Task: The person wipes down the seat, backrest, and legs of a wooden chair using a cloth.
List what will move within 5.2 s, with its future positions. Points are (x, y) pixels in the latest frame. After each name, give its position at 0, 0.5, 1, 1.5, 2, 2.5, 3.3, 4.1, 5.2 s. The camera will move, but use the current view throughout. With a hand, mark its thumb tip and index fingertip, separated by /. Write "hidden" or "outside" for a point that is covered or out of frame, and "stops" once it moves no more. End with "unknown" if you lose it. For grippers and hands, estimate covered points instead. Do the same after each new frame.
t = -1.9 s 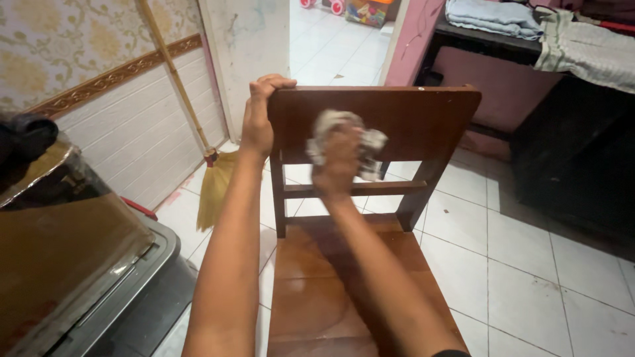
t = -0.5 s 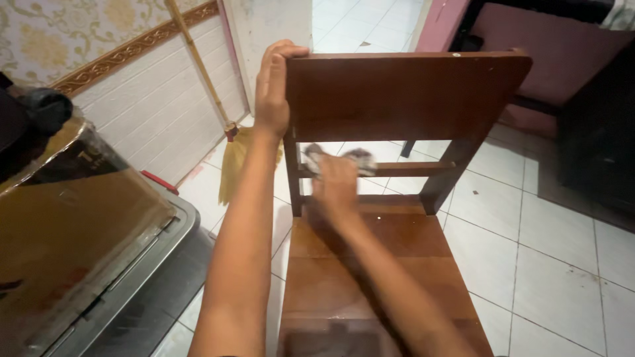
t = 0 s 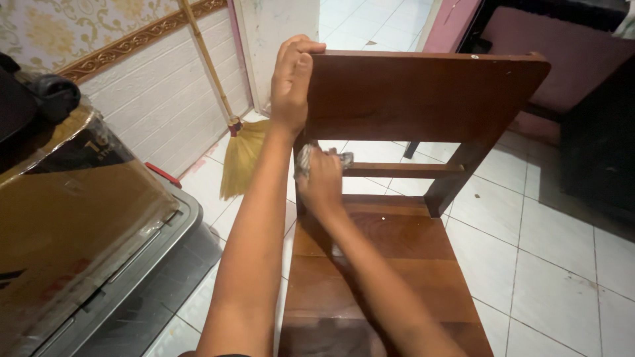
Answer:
checkered cloth: (319, 162) (429, 170) (451, 161) (407, 159) (318, 160) (416, 216) (402, 194) (418, 251) (376, 232)
brown wooden chair: (375, 208) (380, 205) (380, 204) (374, 208) (361, 208) (365, 205) stops
left hand: (304, 57)/(322, 53) (308, 63)/(321, 56) (321, 65)/(320, 52) (318, 61)/(318, 49) (315, 73)/(299, 54) (366, 219)/(351, 187) (383, 265)/(360, 230) (388, 273)/(379, 239) (375, 254)/(360, 222)
right hand: (303, 172)/(310, 151) (411, 176)/(425, 160) (454, 179)/(451, 160) (385, 173)/(395, 153) (318, 178)/(311, 161) (413, 235)/(409, 217) (383, 204)/(405, 181) (409, 293)/(421, 263) (361, 228)/(361, 203)

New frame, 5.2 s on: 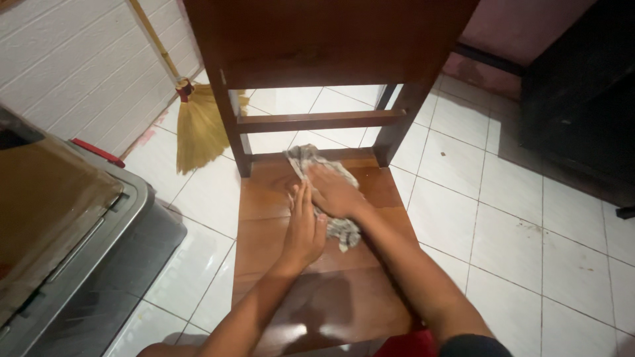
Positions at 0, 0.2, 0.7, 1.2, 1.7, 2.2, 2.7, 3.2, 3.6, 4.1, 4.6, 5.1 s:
checkered cloth: (326, 193) (354, 202) (314, 192) (319, 211) (286, 192) (281, 199) (277, 196) (279, 180) (349, 180) (373, 209) (365, 188) (366, 188)
left hand: (322, 217)/(305, 185) (324, 216)/(306, 186) (301, 207)/(283, 187) (277, 233)/(258, 203) (274, 228)/(255, 199) (277, 228)/(252, 197) (289, 233)/(249, 193) (282, 205)/(251, 180) (286, 195)/(256, 172) (345, 260)/(317, 215) (352, 252)/(321, 204) (350, 239)/(318, 194)
right hand: (310, 191)/(310, 165) (344, 192)/(348, 167) (288, 168)/(291, 147) (306, 204)/(306, 178) (261, 171)/(267, 148) (252, 204)/(252, 176) (252, 192)/(252, 163) (261, 164)/(263, 150) (342, 160)/(344, 139) (365, 207)/(369, 179) (360, 170)/(366, 146) (368, 181)/(376, 158)

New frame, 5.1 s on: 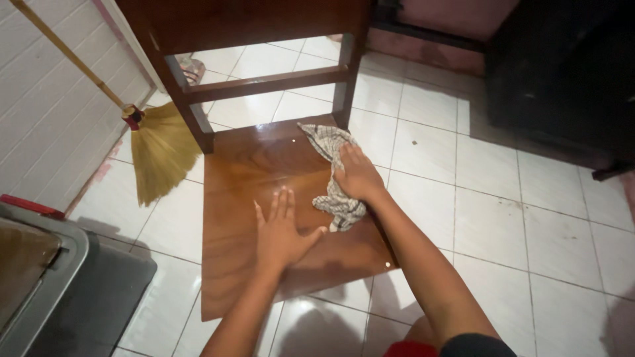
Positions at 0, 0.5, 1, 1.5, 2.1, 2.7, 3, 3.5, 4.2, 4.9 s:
checkered cloth: (338, 177) (358, 237) (318, 242) (226, 281) (302, 258) (343, 214) (281, 192) (261, 253) (297, 269) (342, 256)
left hand: (324, 230)/(286, 189) (306, 227)/(280, 197) (268, 252)/(246, 224) (211, 275)/(189, 249) (308, 258)/(289, 226) (330, 185)/(316, 157) (262, 173)/(245, 151) (232, 261)/(205, 236) (261, 303)/(269, 260) (306, 289)/(313, 258)
right hand: (338, 170)/(344, 145) (358, 236)/(361, 204) (297, 264)/(301, 225) (182, 312)/(176, 267) (313, 272)/(308, 235) (337, 188)/(339, 163) (273, 174)/(271, 151) (243, 260)/(231, 226) (323, 287)/(312, 261) (357, 272)/(354, 243)

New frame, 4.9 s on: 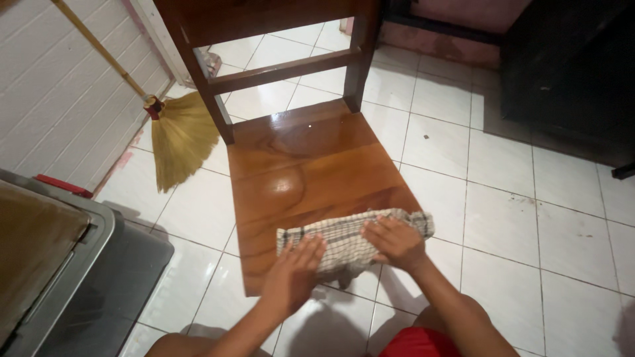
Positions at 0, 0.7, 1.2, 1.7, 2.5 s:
checkered cloth: (349, 241) (368, 234) (375, 199) (314, 137) (274, 88)
brown wooden chair: (298, 129) (298, 129) (298, 129) (317, 146) (330, 163)
left hand: (314, 272)/(321, 242) (351, 268)/(345, 234) (270, 74)/(264, 63) (224, 36)/(224, 32) (210, 85)/(234, 85)
right hand: (364, 256)/(361, 228) (395, 210)/(390, 214) (403, 150)/(389, 158) (318, 63)/(315, 88) (281, 40)/(335, 49)

